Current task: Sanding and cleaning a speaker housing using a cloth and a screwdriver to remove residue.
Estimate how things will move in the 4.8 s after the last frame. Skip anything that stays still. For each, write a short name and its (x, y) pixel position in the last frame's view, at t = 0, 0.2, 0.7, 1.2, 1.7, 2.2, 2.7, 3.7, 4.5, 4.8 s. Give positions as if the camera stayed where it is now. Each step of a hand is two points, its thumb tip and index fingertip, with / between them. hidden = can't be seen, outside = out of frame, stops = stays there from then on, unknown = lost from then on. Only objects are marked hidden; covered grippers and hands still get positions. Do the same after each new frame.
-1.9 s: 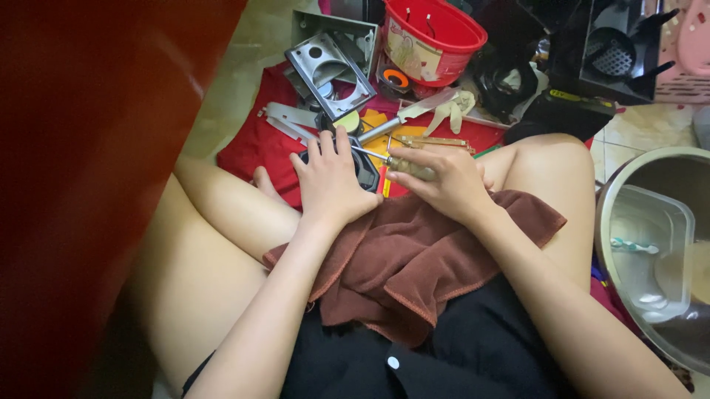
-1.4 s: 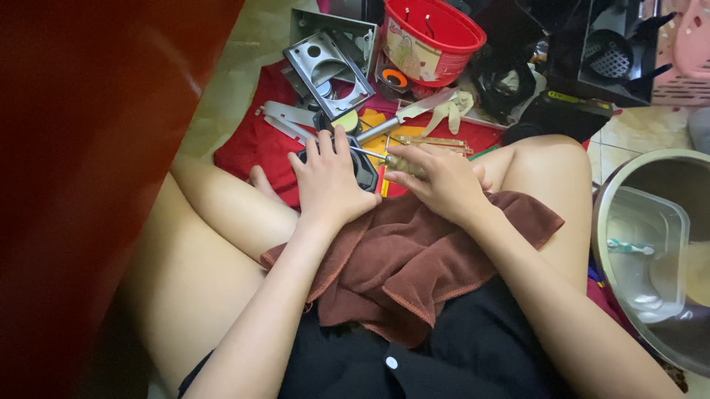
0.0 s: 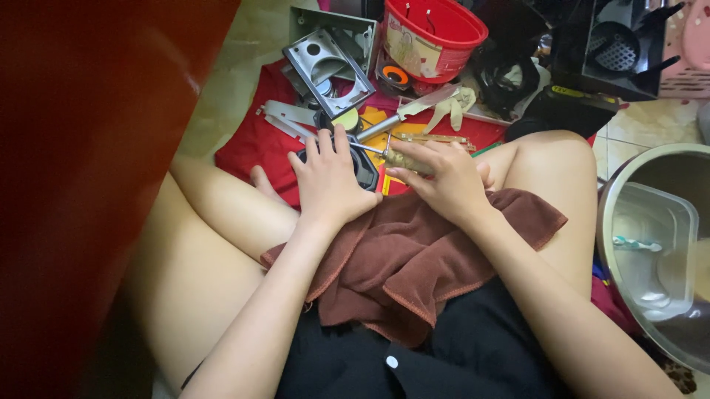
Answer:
black speaker housing: (347, 170) (347, 169) (348, 168) (342, 167) (352, 173) (345, 166) (334, 168) stops
screwdriver with beige wrapped handle: (396, 158) (395, 157) (397, 156) (413, 149) (438, 133) (439, 120) (428, 128) (408, 126) (376, 153) (383, 153)
left hand: (363, 189)/(338, 127) (364, 189)/(337, 125) (365, 190)/(337, 126) (365, 205)/(346, 123) (355, 221)/(380, 144) (402, 170)/(334, 107) (339, 202)/(338, 125) (316, 138)/(307, 134) stops
right hand: (390, 172)/(386, 144) (392, 172)/(387, 144) (395, 172)/(388, 142) (404, 161)/(407, 137) (433, 135)/(439, 120) (445, 126)/(460, 114) (438, 131)/(452, 117) (422, 91)/(426, 110) (395, 130)/(405, 165) (405, 129)/(415, 164)

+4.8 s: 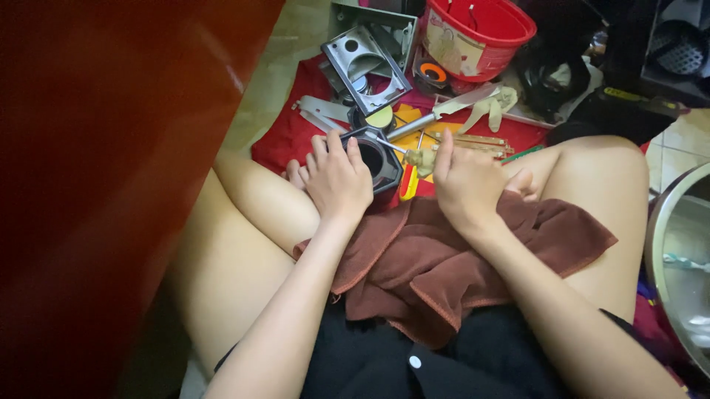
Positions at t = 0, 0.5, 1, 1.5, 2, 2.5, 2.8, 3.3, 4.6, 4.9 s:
right hand: (443, 135)/(451, 171) (443, 141)/(449, 172) (429, 138)/(419, 149) (421, 151)/(417, 154) (424, 146)/(426, 140) (420, 150)/(422, 137) (421, 147)/(421, 144) (412, 156)/(422, 141) (420, 148)/(429, 137) (425, 140)/(428, 148)

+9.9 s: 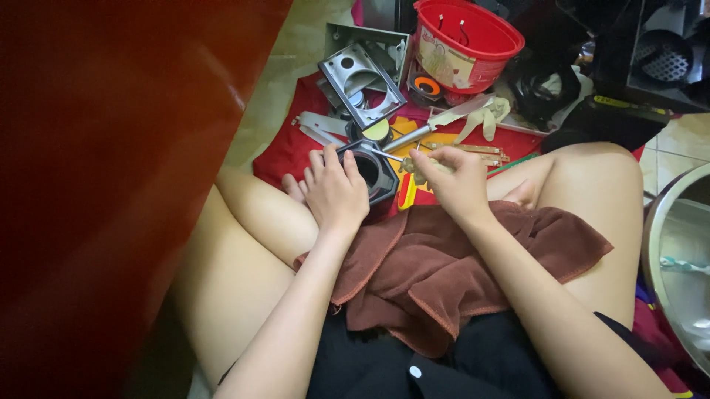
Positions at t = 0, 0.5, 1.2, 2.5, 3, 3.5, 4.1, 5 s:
screwdriver with beige wrapped handle: (414, 165) (413, 164) (415, 166) (410, 178) (417, 157) (416, 158) (425, 148) (400, 153)
right hand: (411, 152)/(416, 158) (410, 158)/(419, 158) (414, 153)/(417, 165) (408, 168)/(414, 184) (410, 162)/(430, 149) (407, 153)/(427, 142) (455, 129)/(450, 146) (421, 147)/(422, 143)

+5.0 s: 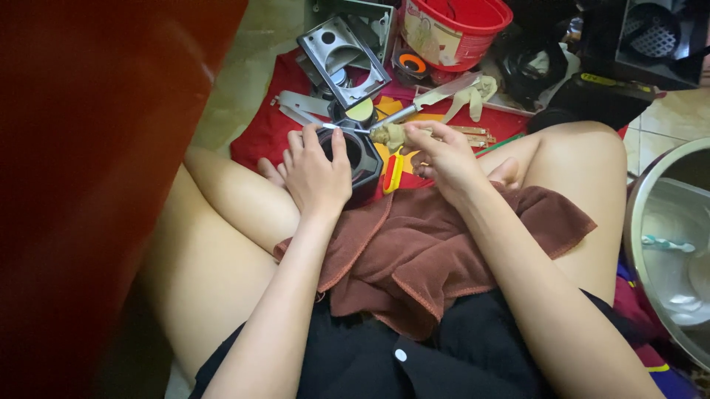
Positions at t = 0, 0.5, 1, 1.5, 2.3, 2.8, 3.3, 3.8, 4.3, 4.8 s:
screwdriver with beige wrapped handle: (386, 134) (397, 131) (405, 130) (422, 121) (425, 137) (427, 135) (421, 140) stops
right hand: (407, 128)/(408, 124) (423, 119)/(421, 119) (429, 113)/(430, 123) (456, 93)/(455, 111) (469, 98)/(445, 122) (470, 97)/(449, 117) (459, 99)/(442, 122) (458, 100)/(441, 121) (450, 101)/(431, 126) (454, 102)/(431, 116)

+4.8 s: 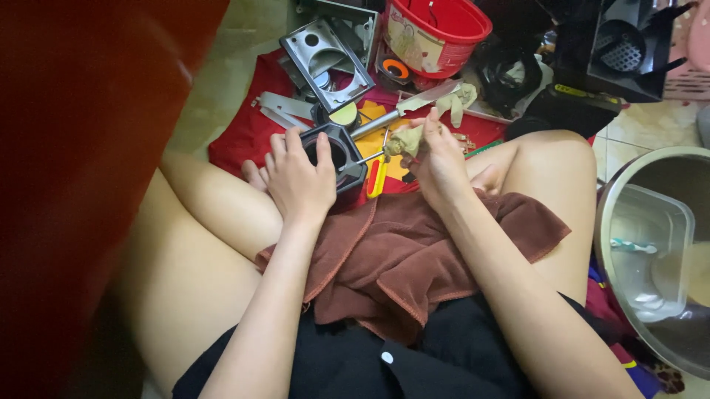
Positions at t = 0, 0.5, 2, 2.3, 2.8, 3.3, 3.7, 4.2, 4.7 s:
right hand: (437, 107)/(415, 121) (440, 104)/(418, 116) (401, 91)/(398, 113) (402, 85)/(402, 104) (405, 87)/(407, 105) (401, 97)/(405, 111) (398, 97)/(400, 110) (399, 97)/(404, 107) (400, 95)/(405, 107)

